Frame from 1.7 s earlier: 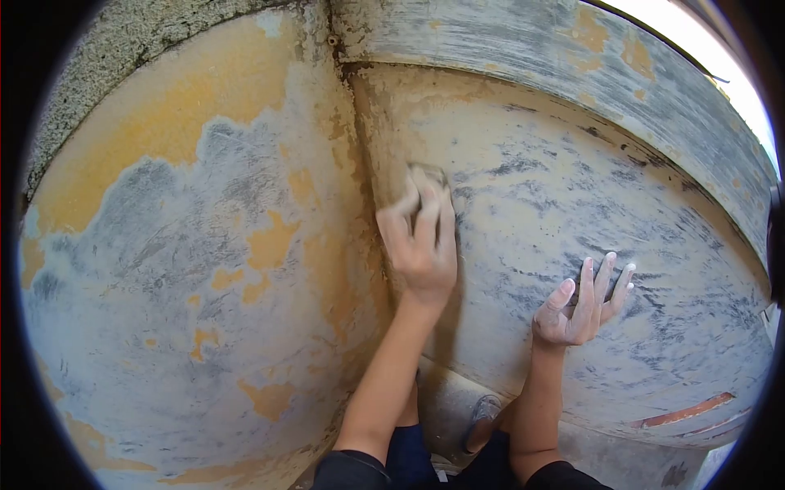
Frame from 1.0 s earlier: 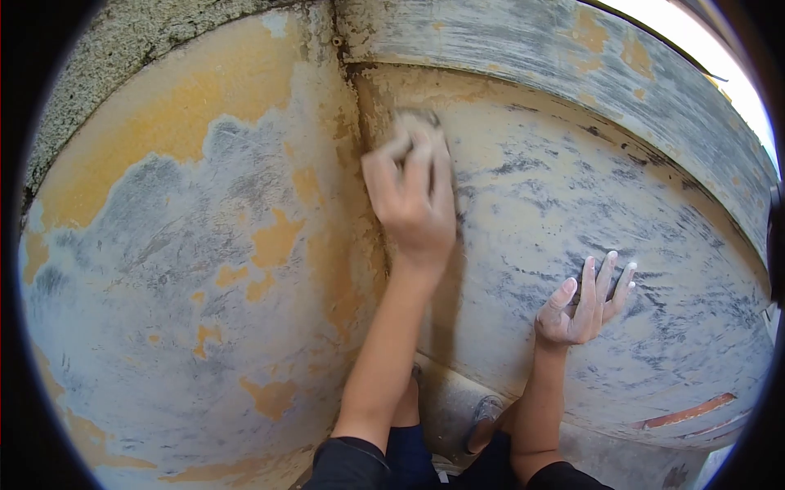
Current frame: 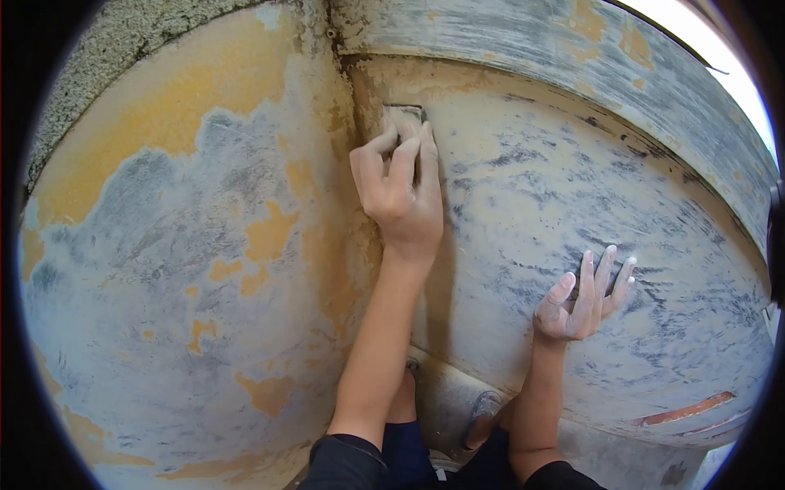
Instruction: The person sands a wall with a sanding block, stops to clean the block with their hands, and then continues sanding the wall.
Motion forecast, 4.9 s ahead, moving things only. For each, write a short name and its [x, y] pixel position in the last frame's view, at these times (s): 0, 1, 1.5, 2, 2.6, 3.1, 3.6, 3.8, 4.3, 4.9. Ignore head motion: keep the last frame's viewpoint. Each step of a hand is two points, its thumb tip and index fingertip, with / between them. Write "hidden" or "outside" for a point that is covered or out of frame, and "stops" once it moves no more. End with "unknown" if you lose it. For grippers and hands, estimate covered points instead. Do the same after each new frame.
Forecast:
sandpaper-wrapped sanding block: [406, 132] [405, 120] [436, 216] [442, 304] [429, 301] [447, 284] [448, 294] [447, 309] [437, 307] [441, 317]
left hand: [429, 144]/[420, 141] [430, 134]/[421, 125] [435, 183]/[425, 186] [419, 267]/[434, 272] [415, 294]/[410, 283] [427, 289]/[442, 278] [431, 309]/[441, 295] [437, 325]/[439, 310] [440, 324]/[437, 301] [444, 334]/[444, 306]
right hand: [572, 275]/[588, 250] [571, 274]/[589, 249] [564, 281]/[587, 254] [441, 326]/[466, 290] [430, 322]/[452, 289] [432, 310]/[466, 280] [465, 299]/[492, 273] [459, 305]/[485, 277] [448, 318]/[461, 310] [450, 310]/[459, 305]

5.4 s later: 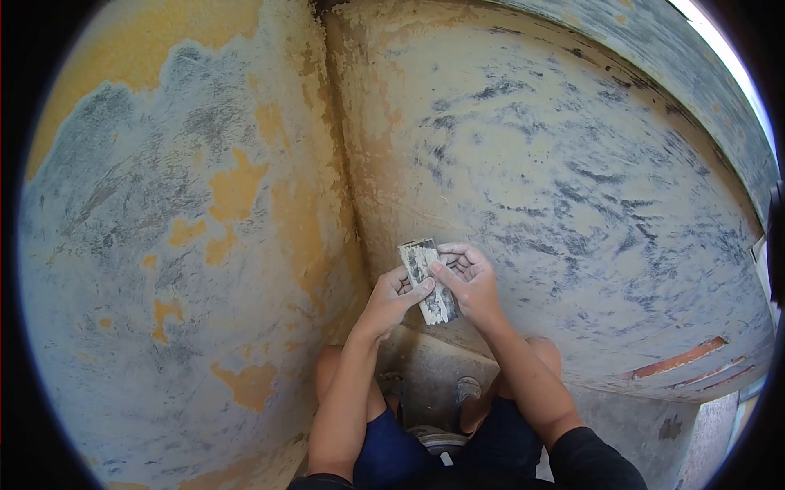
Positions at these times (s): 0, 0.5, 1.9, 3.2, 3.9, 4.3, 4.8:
sandpaper-wrapped sanding block: [429, 282] [427, 282] [431, 235] [458, 89] [428, 79] [444, 67] [486, 111]
left hand: [431, 281]/[435, 269] [430, 287]/[435, 271] [438, 267]/[449, 244] [447, 238]/[371, 205] stops
right hand: [433, 268]/[438, 252] [433, 265]/[425, 247] [430, 256]/[421, 226] [448, 124]/[403, 91] [422, 119]/[383, 89] [435, 115]/[396, 81] [455, 131]/[423, 97]

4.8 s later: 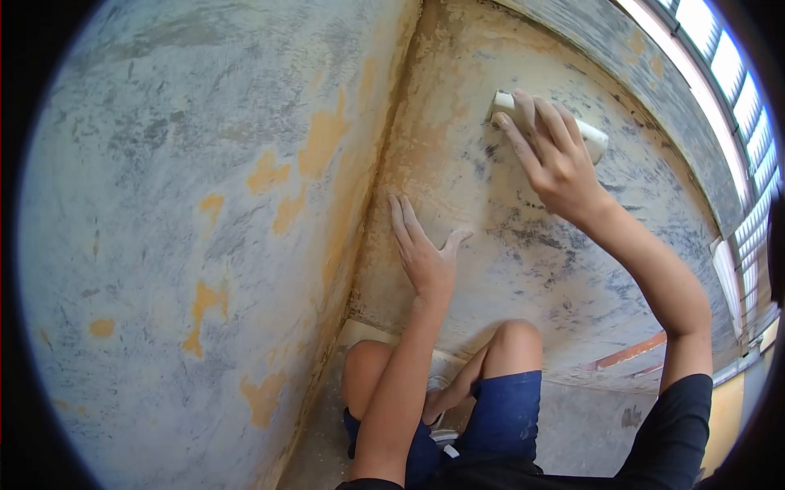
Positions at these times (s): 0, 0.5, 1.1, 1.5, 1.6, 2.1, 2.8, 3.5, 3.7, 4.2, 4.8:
sandpaper-wrapped sanding block: [549, 125] [539, 92] [540, 105] [541, 103] [549, 110] [527, 88] [542, 117] [538, 133] [525, 68] [542, 113] [524, 75]
left hand: [465, 231]/[401, 197] [469, 233]/[428, 189] [467, 234]/[441, 186] stops
right hand: [516, 135]/[500, 101] [507, 116]/[489, 83] [508, 118]/[494, 82] [507, 116]/[492, 83] [513, 119]/[499, 87] [487, 106]/[480, 78] [503, 124]/[497, 91] [504, 139]/[495, 105] [493, 94]/[484, 56] [508, 121]/[498, 86] [491, 98]/[476, 65]

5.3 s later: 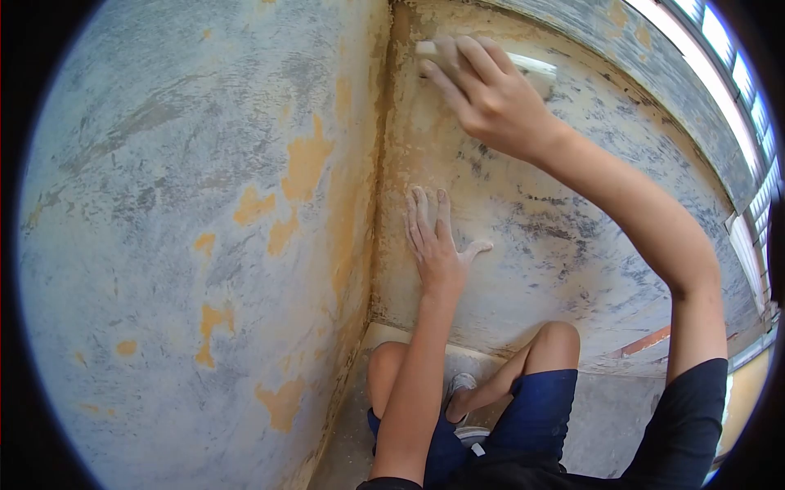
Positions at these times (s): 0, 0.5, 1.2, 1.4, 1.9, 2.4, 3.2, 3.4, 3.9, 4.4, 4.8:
sandpaper-wrapped sanding block: [487, 66] [489, 72] [516, 94] [504, 89] [523, 126] [490, 97] [486, 101] [520, 129] [529, 135] [491, 106] [492, 109]
right hand: [467, 95]/[442, 63] [468, 104]/[448, 72] [482, 116]/[465, 83] [476, 119]/[457, 83] [489, 142]/[469, 110] [466, 128]/[446, 97] [464, 132]/[446, 104] [489, 148]/[474, 121] [492, 150]/[476, 123] [465, 133]/[447, 105] [468, 138]/[447, 106]

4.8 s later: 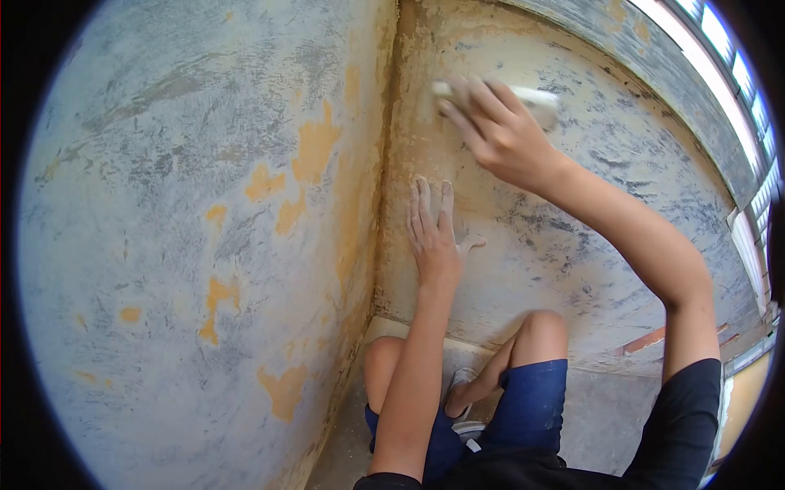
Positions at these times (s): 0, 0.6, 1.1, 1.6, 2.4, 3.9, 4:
sandpaper-wrapped sanding block: [495, 100] [506, 107] [528, 116] [513, 89] [455, 91] [489, 25] [471, 96]
left hand: [483, 242]/[445, 182] [483, 242]/[445, 182] [482, 242]/[444, 182] [482, 241]/[444, 182] [481, 241]/[444, 185] [483, 241]/[404, 207] [484, 241]/[405, 207]
right hand: [472, 129]/[452, 97] [483, 133]/[463, 101] [497, 131]/[478, 99] [477, 103]/[457, 73] [428, 112]/[425, 86] [444, 83]/[429, 45] [438, 132]/[420, 96]

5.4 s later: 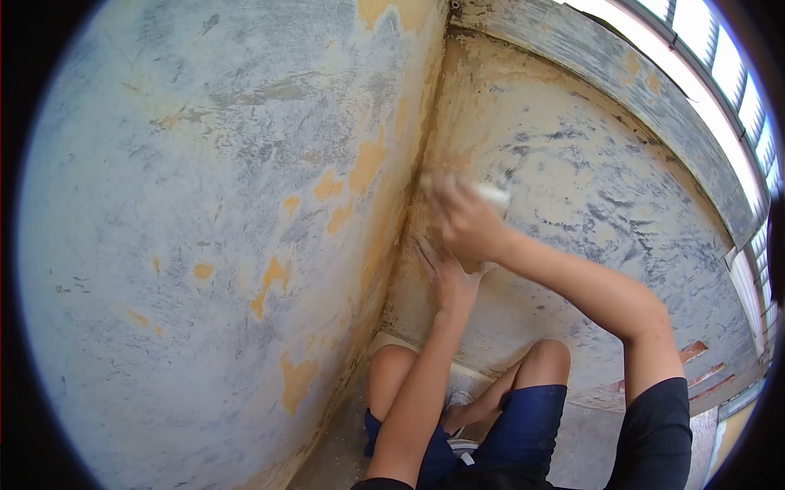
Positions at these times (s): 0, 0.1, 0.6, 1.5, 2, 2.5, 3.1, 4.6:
sandpaper-wrapped sanding block: [466, 194] [467, 197] [497, 127] [500, 103] [501, 84] [512, 87] [555, 134] [525, 89]
right hand: [452, 202]/[437, 171] [450, 204]/[437, 174] [468, 158]/[454, 129] [477, 125]/[462, 94] [481, 108]/[464, 75] [490, 109]/[474, 79] [529, 141]/[516, 111] [498, 108]/[480, 78]

